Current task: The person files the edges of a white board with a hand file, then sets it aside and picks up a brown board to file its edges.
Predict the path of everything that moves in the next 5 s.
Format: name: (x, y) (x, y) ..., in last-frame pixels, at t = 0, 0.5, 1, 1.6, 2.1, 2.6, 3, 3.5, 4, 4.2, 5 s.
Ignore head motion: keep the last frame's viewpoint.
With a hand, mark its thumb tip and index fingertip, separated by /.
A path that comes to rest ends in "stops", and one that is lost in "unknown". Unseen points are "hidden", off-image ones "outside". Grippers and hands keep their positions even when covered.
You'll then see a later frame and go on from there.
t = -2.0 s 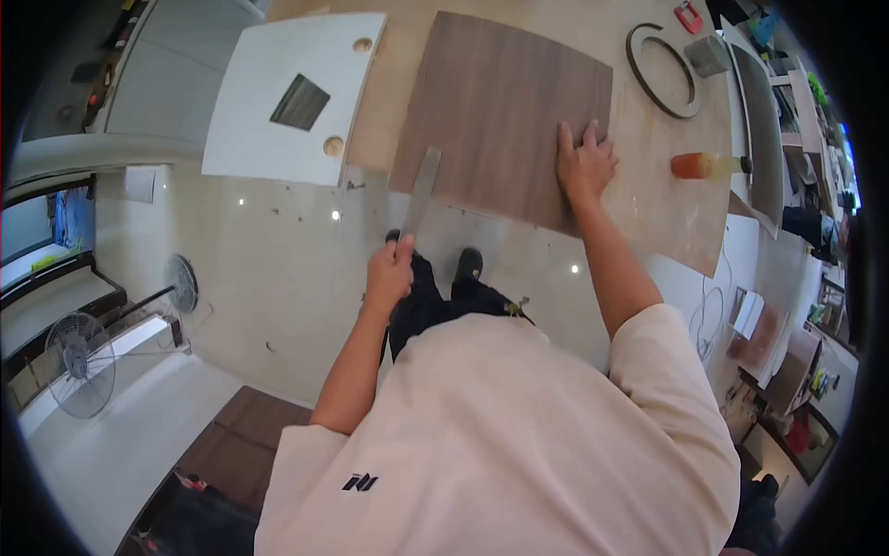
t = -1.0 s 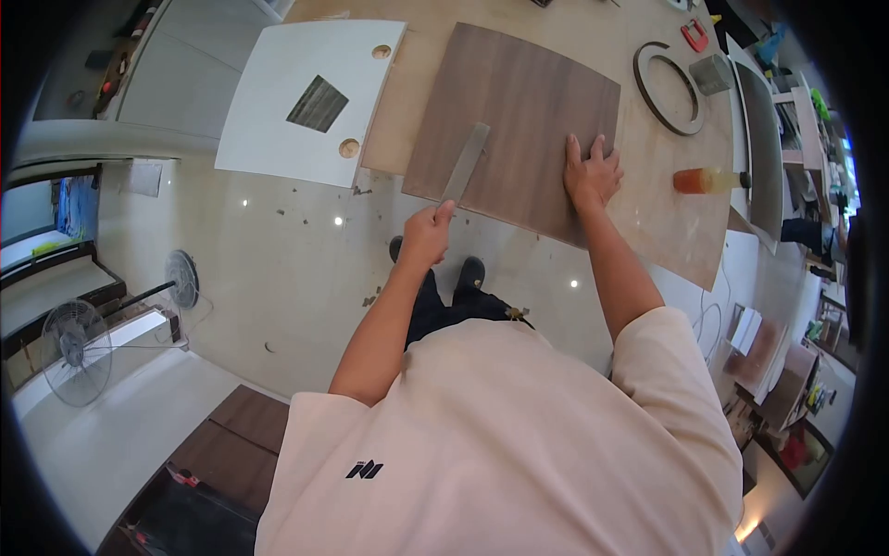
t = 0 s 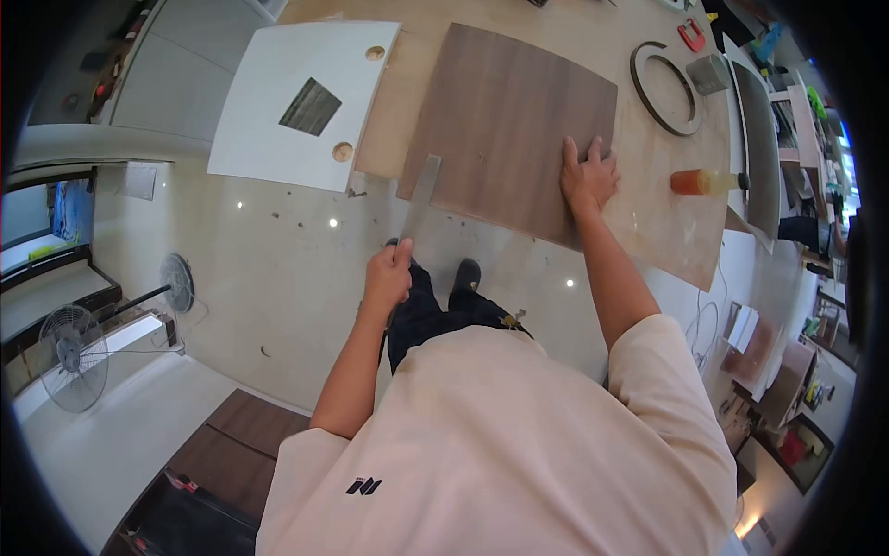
flat metal hand file with black and yellow handle: (414, 220) (445, 195) (457, 192) (426, 209) (442, 194) (402, 206) (348, 260) (308, 257) (424, 256) (535, 291) (457, 278)
left hand: (410, 240)/(408, 269) (441, 213)/(435, 240) (452, 210)/(445, 235) (425, 232)/(425, 258) (437, 212)/(431, 241) (400, 225)/(401, 253) (346, 280)/(356, 302) (302, 276)/(309, 299) (416, 267)/(417, 260) (499, 307)/(508, 301) (421, 199)/(454, 156)
right hand: (568, 142)/(599, 140) (567, 141)/(598, 139) (568, 141)/(599, 138) (568, 145)/(600, 143) (568, 143)/(599, 140) (567, 140)/(599, 138) (515, 153)/(553, 130) (392, 242)/(402, 198) (384, 304)/(413, 260) (463, 310)/(497, 283) (419, 297)/(450, 293)

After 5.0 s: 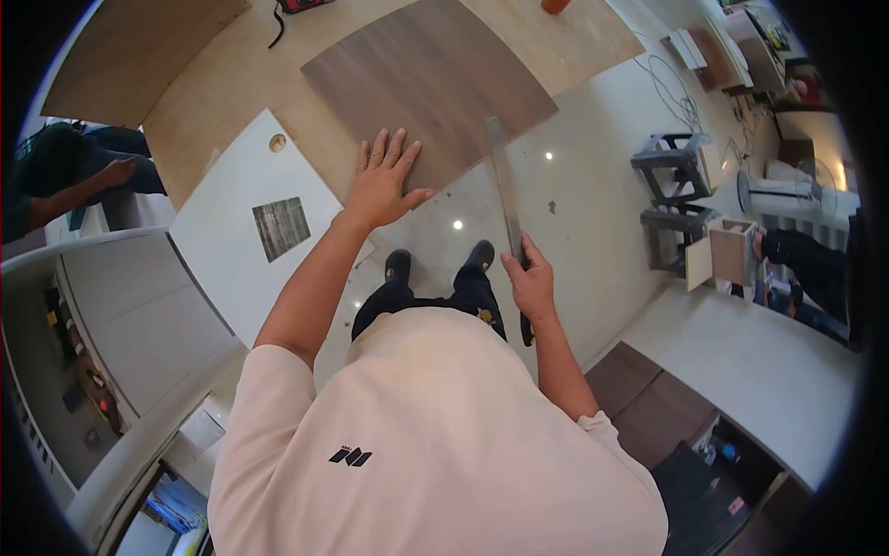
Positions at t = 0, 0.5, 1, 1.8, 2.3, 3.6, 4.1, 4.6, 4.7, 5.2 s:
flat metal hand file with black and yellow handle: (510, 214) (492, 246) (494, 217) (487, 166) (475, 199) (495, 187) (496, 132) (485, 145) (484, 130) (486, 150)
left hand: (429, 193)/(415, 143) (418, 207)/(416, 145) (443, 112)/(424, 84) (428, 112)/(419, 85) (428, 113)/(420, 86) (435, 115)/(423, 86) (437, 115)/(425, 85) unknown
right hand: (503, 253)/(516, 229) (481, 282)/(497, 261) (491, 261)/(502, 237) (491, 217)/(494, 190) (481, 235)/(483, 211) (498, 224)/(501, 201) (492, 168)/(500, 144) (495, 184)/(495, 162) (494, 174)/(494, 152) (495, 196)/(497, 173)

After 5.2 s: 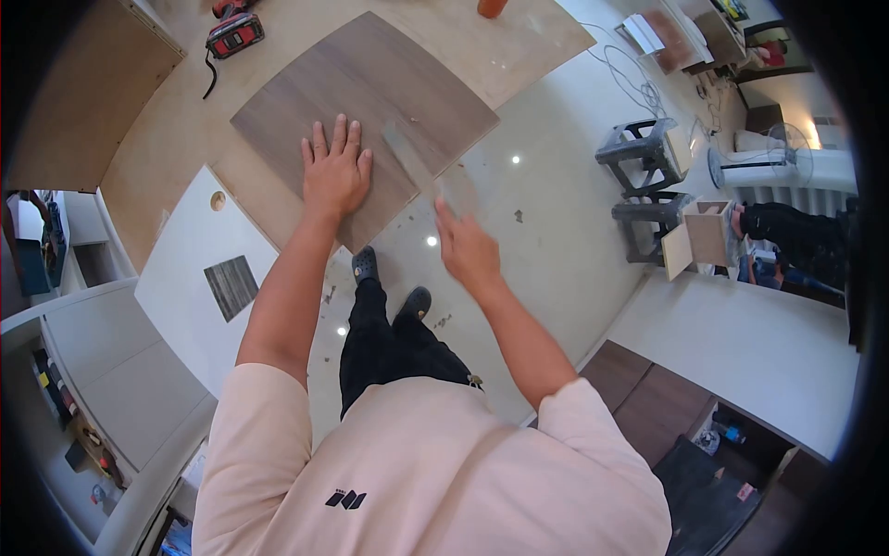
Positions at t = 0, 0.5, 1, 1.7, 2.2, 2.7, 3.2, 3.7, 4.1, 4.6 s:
flat metal hand file with black and yellow handle: (424, 181) (417, 204) (416, 168) (428, 157) (436, 156) (446, 197) (440, 172) (427, 159) (426, 177) (479, 154)
right hand: (438, 229)/(438, 204) (430, 247)/(428, 223) (426, 218)/(425, 194) (436, 202)/(435, 176) (448, 199)/(447, 175) (459, 236)/(457, 211) (452, 211)/(451, 187) (443, 204)/(441, 180) (441, 220)/(438, 195) (482, 192)/(486, 171)

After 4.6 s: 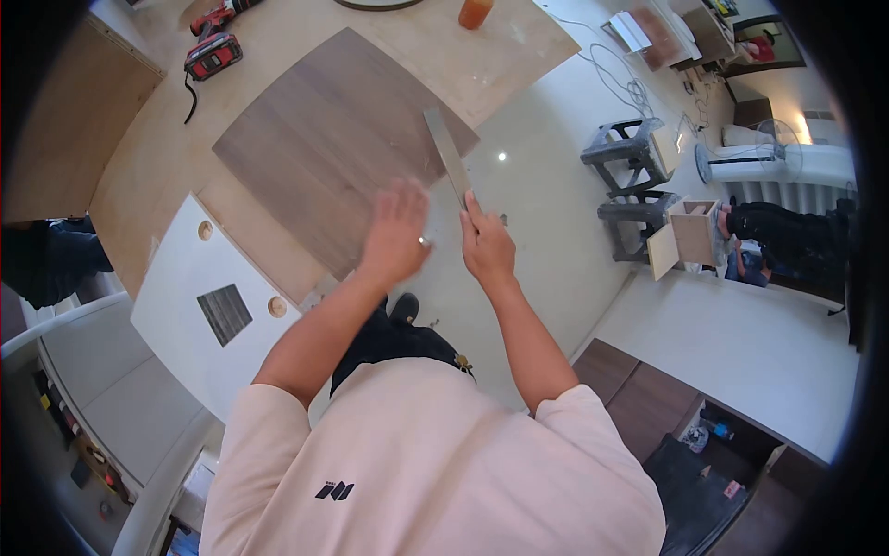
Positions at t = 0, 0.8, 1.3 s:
flat metal hand file with black and yellow handle: (458, 178) (436, 217) (419, 176)
left hand: (430, 238)/(425, 197) (370, 169)/(347, 143) (365, 169)/(346, 142)
right hand: (462, 217)/(466, 194) (451, 252)/(448, 231) (433, 218)/(430, 192)

